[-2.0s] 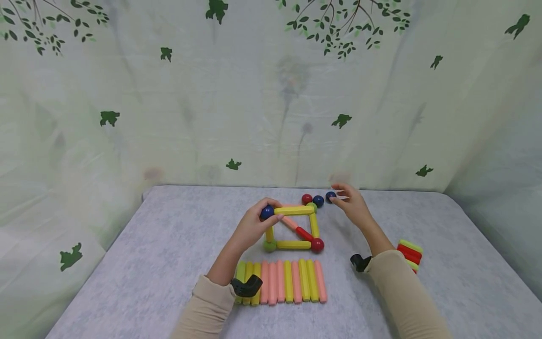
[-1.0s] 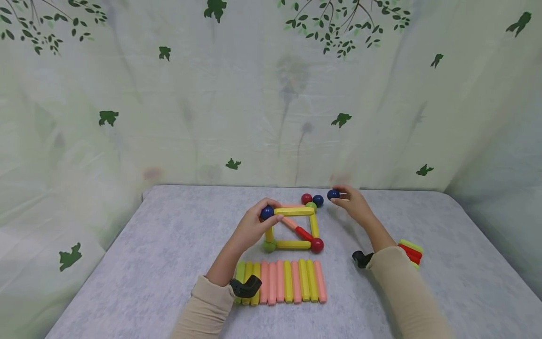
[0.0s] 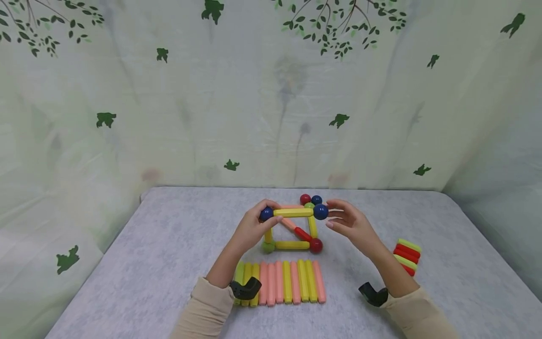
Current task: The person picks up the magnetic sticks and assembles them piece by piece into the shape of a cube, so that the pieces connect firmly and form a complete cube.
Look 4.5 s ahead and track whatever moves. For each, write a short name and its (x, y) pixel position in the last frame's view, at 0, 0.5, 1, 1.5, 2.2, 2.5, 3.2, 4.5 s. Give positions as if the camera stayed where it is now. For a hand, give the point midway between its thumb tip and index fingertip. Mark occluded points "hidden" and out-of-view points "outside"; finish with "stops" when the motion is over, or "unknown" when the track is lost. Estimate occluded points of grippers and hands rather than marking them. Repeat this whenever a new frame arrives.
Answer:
long pink magnetic stick: (319, 282) (319, 282) (323, 285) (323, 246) (318, 232) stops
short red magnetic stick: (408, 270) (408, 270) (408, 270) (408, 270) (408, 270) (408, 270) (408, 270) (388, 261)
left hand: (273, 213) (274, 213) (273, 213) (273, 214) (269, 211) (261, 211) (250, 219) (233, 258)
right hand: (317, 213) (310, 256) (306, 274) (311, 238) (310, 225) (310, 221) (336, 221) (371, 262)

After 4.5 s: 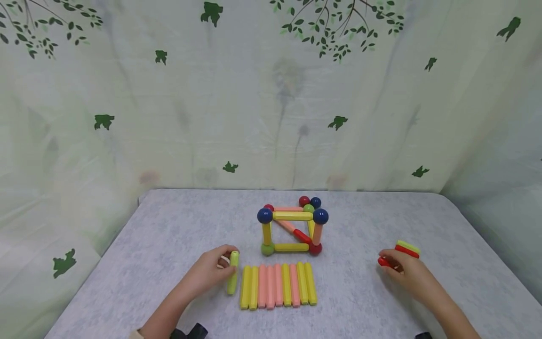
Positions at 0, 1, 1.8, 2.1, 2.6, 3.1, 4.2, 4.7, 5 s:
long light green magnetic stick: (233, 272) (275, 244) (298, 245) (300, 250) (297, 251) (287, 238) (287, 230) (285, 226) (281, 218)
short red magnetic stick: (388, 263) (317, 251) (315, 250) (316, 250) (314, 250) (308, 243) (307, 241) (306, 238) (296, 238)
left hand: (232, 260) (264, 240) (289, 243) (292, 250) (276, 227) (267, 213) (269, 219) (267, 210) (261, 199)
right hand: (370, 264) (303, 252) (297, 251) (297, 251) (294, 251) (286, 243) (309, 218) (308, 218) (298, 219)

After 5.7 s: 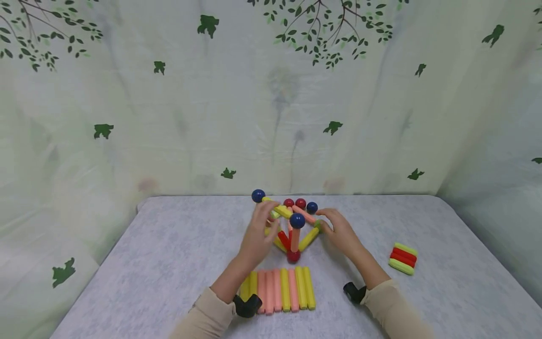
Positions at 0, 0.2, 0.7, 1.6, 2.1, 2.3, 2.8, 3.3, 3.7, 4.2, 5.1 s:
blue magnetic ball: (297, 220) (297, 220) (285, 218) (271, 217) stops
blue magnetic ball: (312, 207) (312, 207) (312, 207) (312, 207) (312, 207) (312, 207) (312, 207) (312, 207) (312, 207) (312, 207) (329, 207)
long pink magnetic stick: (295, 240) (295, 240) (287, 238) (272, 234) stops
long yellow magnetic stick: (309, 288) (309, 288) (309, 288) (309, 288) (309, 288) (309, 288) (311, 267) (299, 217) stops
left hand: (272, 210) (296, 224) (283, 219) (269, 215) (270, 216) (270, 215) (268, 214) (269, 215) (279, 215) stops
right hand: (310, 217) (308, 225) (310, 236) (306, 247) (306, 251) (299, 268) (305, 271) (292, 221) (291, 218) (320, 203) (321, 206)

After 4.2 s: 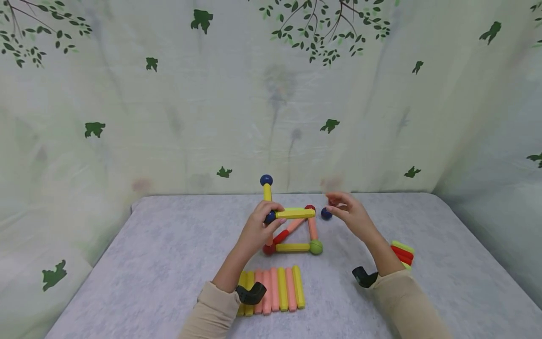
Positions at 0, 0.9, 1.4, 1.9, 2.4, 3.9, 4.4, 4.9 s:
long yellow magnetic stick: (299, 287) (299, 287) (299, 287) (299, 287) (299, 287) (318, 233) stops
left hand: (277, 216) (276, 216) (276, 216) (277, 216) (277, 216) (262, 216) (254, 225) (237, 277)
right hand: (317, 202) (318, 205) (315, 211) (303, 247) (285, 278) (314, 218) (332, 222) (374, 260)

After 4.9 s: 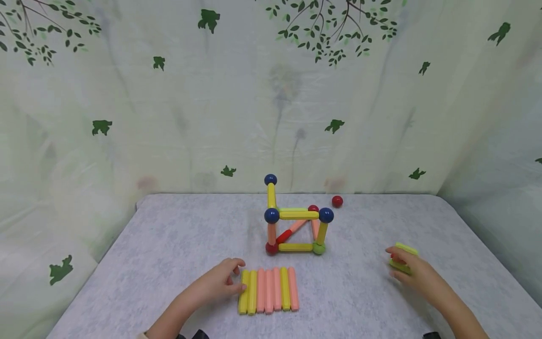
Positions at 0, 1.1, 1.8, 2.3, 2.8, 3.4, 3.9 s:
long yellow magnetic stick: (245, 292) (252, 257) (287, 243) (302, 244) (291, 245) (301, 247) (300, 245)
short light green magnetic stick: (401, 266) (351, 252) (316, 247) (318, 248) (316, 247) (319, 247) (314, 245)
left hand: (240, 275) (246, 250) (277, 240) (291, 242) (293, 239) (298, 247) (294, 244)
right hand: (378, 261) (338, 253) (303, 250) (302, 250) (302, 249) (301, 249) (295, 247)

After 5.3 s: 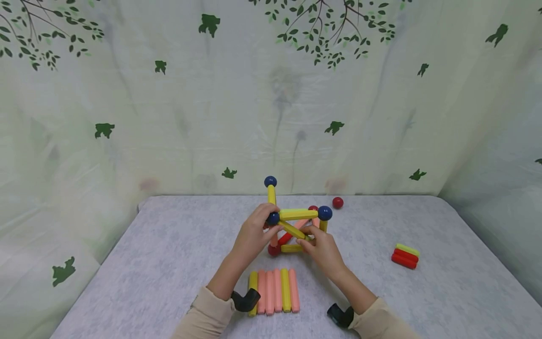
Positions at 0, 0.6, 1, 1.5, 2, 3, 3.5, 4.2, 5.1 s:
blue magnetic ball: (273, 218) (272, 217) (271, 216) (267, 199) (268, 197) (269, 184) stops
blue magnetic ball: (324, 213) (325, 212) (324, 218) (308, 224) (306, 223) (279, 219) (272, 219) stops
long pink magnetic stick: (274, 239) (274, 239) (274, 237) (270, 220) hidden hidden hidden hidden hidden
long light green magnetic stick: hidden hidden hidden (285, 193) (286, 193) (296, 192) (300, 195) stops
long yellow magnetic stick: (299, 215) (299, 215) (298, 217) (288, 210) (287, 209) (273, 199) stops
long yellow magnetic stick: (324, 227) (324, 227) (322, 235) (307, 242) (305, 241) (278, 242) (272, 239) stops
long yellow magnetic stick: (292, 229) (291, 228) (290, 229) (283, 220) (283, 219) hidden hidden hidden hidden
short light green magnetic stick: (309, 239) (310, 241) (310, 241) (298, 240) (295, 240) hidden hidden hidden hidden
long pink magnetic stick: (294, 290) (294, 290) (294, 290) (294, 290) (294, 290) (294, 290) (294, 290) (294, 290) (303, 230)
left hand: (273, 220) (271, 218) (270, 217) (262, 200) (266, 201) (277, 219) (270, 219) stops
right hand: (290, 237) (307, 223) (313, 221) (297, 227) (321, 213) (312, 244) (308, 253) (286, 287) (296, 232)

